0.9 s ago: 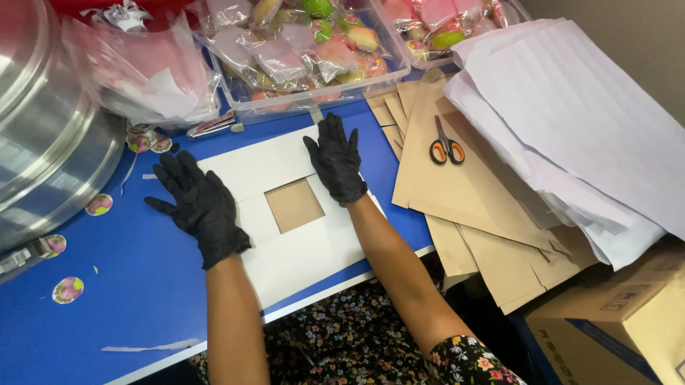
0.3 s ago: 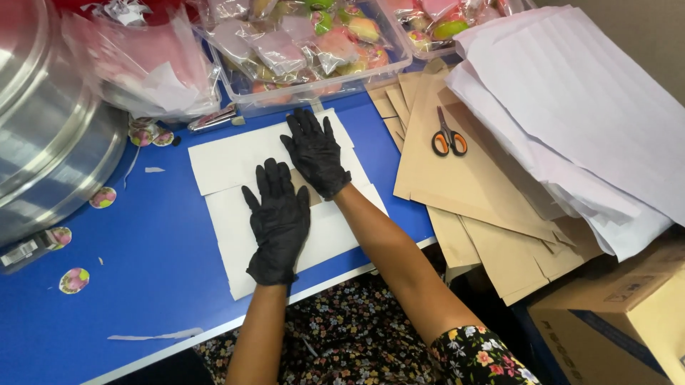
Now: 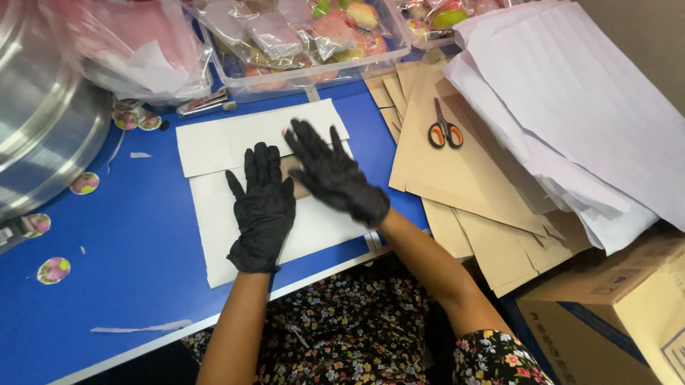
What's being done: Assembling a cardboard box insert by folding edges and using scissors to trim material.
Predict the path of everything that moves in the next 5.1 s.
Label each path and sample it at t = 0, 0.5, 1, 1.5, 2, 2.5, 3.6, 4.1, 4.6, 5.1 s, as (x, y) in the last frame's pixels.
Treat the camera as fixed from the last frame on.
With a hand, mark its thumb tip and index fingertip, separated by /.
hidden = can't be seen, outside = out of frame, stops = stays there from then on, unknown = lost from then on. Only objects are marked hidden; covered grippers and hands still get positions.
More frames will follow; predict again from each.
white folded cardboard insert: (276, 190) (280, 191) (277, 194) (284, 199) (268, 237) (251, 212) (260, 211) (255, 203) stops
left hand: (290, 183)/(275, 151) (289, 185)/(278, 152) (286, 186)/(273, 153) (310, 208)/(275, 172) (269, 207)/(250, 203) (308, 224)/(260, 158) (298, 195)/(263, 158) (291, 178)/(254, 148) (296, 191)/(263, 153) (334, 239)/(294, 179)
right hand: (287, 174)/(282, 137) (299, 199)/(304, 160) (301, 197)/(309, 160) (320, 190)/(332, 153) (303, 190)/(289, 158) (276, 166)/(269, 134) (291, 172)/(297, 138) (291, 223)/(292, 182) (297, 175)/(289, 148) (274, 133)/(276, 107)

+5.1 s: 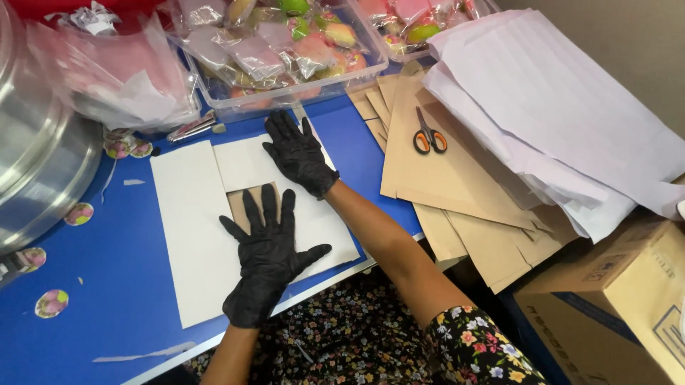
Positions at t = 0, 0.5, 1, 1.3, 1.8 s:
left hand: (328, 246)/(285, 190) (333, 263)/(297, 195) (338, 275)/(342, 248) (332, 277)/(335, 261) (332, 274)/(333, 257)
right hand: (263, 147)/(264, 122) (270, 177)/(259, 150) (278, 187)/(263, 163) (273, 187)/(261, 159) (277, 201)/(264, 169)

